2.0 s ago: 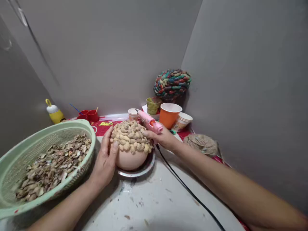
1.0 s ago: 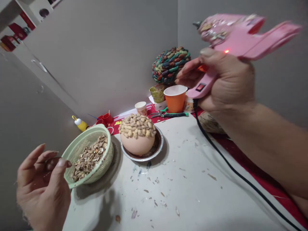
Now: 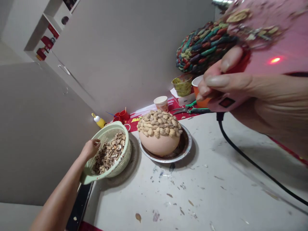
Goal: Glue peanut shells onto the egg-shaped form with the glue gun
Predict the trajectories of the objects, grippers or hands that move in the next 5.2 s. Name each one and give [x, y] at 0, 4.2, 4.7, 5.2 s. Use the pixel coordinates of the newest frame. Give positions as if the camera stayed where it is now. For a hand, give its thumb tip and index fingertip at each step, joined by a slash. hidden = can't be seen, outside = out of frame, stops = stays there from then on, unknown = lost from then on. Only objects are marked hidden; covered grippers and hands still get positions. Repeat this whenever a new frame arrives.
pink hot glue gun: [272, 42] [212, 112] stops
left hand: [102, 140]/[101, 139] [105, 142]/[101, 146] [101, 150]/[99, 151] [107, 161]/[105, 162]
right hand: [207, 79]/[223, 77] [186, 131]/[165, 101] unknown

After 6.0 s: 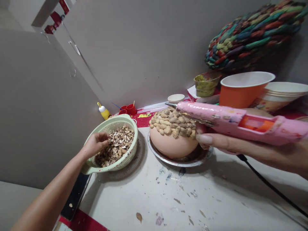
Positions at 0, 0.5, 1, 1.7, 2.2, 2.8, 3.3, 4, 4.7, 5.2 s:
pink hot glue gun: [236, 123] [232, 123] [228, 123] [211, 132] [242, 116] [307, 84] [210, 130] [229, 108] [214, 100] [212, 98]
peanut shell half: hidden hidden [115, 134] [195, 152] [194, 154] [185, 151] [190, 148] [163, 137] [171, 133] [174, 133]
left hand: [113, 141]/[111, 141] [120, 145]/[122, 144] [120, 136]/[116, 136] [198, 153]/[200, 164] [193, 149]/[198, 153] [190, 156]/[185, 148] [189, 153]/[179, 143] [165, 144]/[161, 135] [169, 138]/[171, 132] [170, 139]/[175, 134]

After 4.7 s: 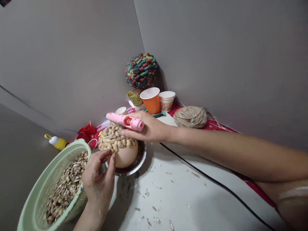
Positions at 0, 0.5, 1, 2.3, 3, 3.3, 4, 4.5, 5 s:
pink hot glue gun: [125, 121] [125, 119] [125, 119] [125, 119] [120, 144] [119, 148] [120, 154] [121, 160] [120, 154]
peanut shell half: [113, 152] [115, 152] [114, 151] hidden [112, 164] [117, 165] [115, 169] [115, 173] [114, 180]
right hand: [123, 133]/[132, 132] [124, 129]/[133, 127] [125, 130]/[134, 127] [125, 131]/[132, 129] [119, 160]/[130, 156] [118, 167]/[130, 160] [119, 171]/[128, 167] [120, 176]/[129, 171] [117, 179]/[125, 179]

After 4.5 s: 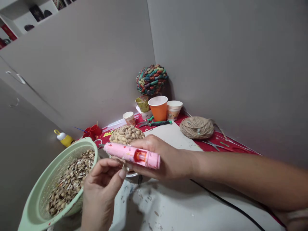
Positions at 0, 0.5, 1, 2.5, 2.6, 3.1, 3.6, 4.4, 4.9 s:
pink hot glue gun: [131, 155] [132, 149] [135, 150] [143, 155] [138, 153] [133, 152] [136, 151] [135, 152] [135, 149]
peanut shell half: [125, 167] [125, 172] [119, 179] [109, 168] [113, 169] [119, 170] [115, 168] [119, 174] [119, 169]
left hand: [124, 170]/[117, 165] [123, 171]/[115, 169] [117, 178]/[109, 176] [106, 167]/[99, 169] [110, 167]/[101, 169] [117, 170]/[108, 174] [111, 167]/[104, 168] [118, 172]/[109, 177] [117, 167]/[107, 171]
right hand: [130, 170]/[139, 166] [128, 171]/[135, 172] [119, 181]/[126, 177] [125, 181]/[133, 176] [121, 178]/[132, 172] [123, 171]/[135, 170] [122, 168]/[137, 171] [118, 176]/[129, 178] [120, 172]/[127, 166]

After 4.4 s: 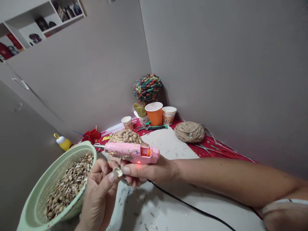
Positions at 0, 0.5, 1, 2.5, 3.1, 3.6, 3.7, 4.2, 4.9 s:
pink hot glue gun: [132, 153] [132, 150] [134, 152] [133, 169] [133, 169] [133, 168] [133, 168] stops
peanut shell half: [118, 173] [118, 168] [123, 167] [97, 154] [99, 155] [100, 156] [100, 156] [99, 156] [97, 157]
left hand: [117, 171]/[108, 175] [116, 167]/[106, 171] [119, 167]/[115, 166] [96, 159]/[87, 160] [98, 161]/[89, 161] [98, 161]/[90, 161] [98, 161]/[90, 161] [97, 162]/[88, 163] [95, 162]/[86, 163]
right hand: [117, 173]/[127, 177] [119, 170]/[125, 166] [123, 164]/[129, 165] [126, 178]/[136, 171] [129, 177]/[138, 170] [128, 176]/[138, 169] [128, 176]/[138, 169] [129, 172]/[137, 168] [129, 171]/[137, 167]

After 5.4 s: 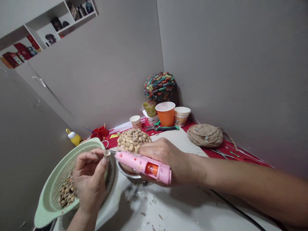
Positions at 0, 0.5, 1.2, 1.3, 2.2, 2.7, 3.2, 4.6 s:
pink hot glue gun: [142, 166] [142, 167] [143, 169] [143, 170] [143, 170] [142, 169] [144, 162] [143, 124]
peanut shell half: [107, 153] [106, 153] [107, 152] [107, 152] [107, 152] [106, 152] [104, 153] [137, 152]
left hand: [105, 157]/[96, 160] [104, 157]/[96, 160] [106, 157]/[98, 159] [107, 158]/[98, 159] [106, 157]/[98, 160] [104, 157]/[95, 161] [102, 158]/[93, 161] [136, 158]/[138, 152]
right hand: [140, 170]/[148, 167] [141, 170]/[149, 167] [141, 175]/[149, 170] [141, 174]/[148, 170] [142, 172]/[151, 169] [142, 171]/[150, 168] [141, 162]/[150, 162] [139, 134]/[143, 132]

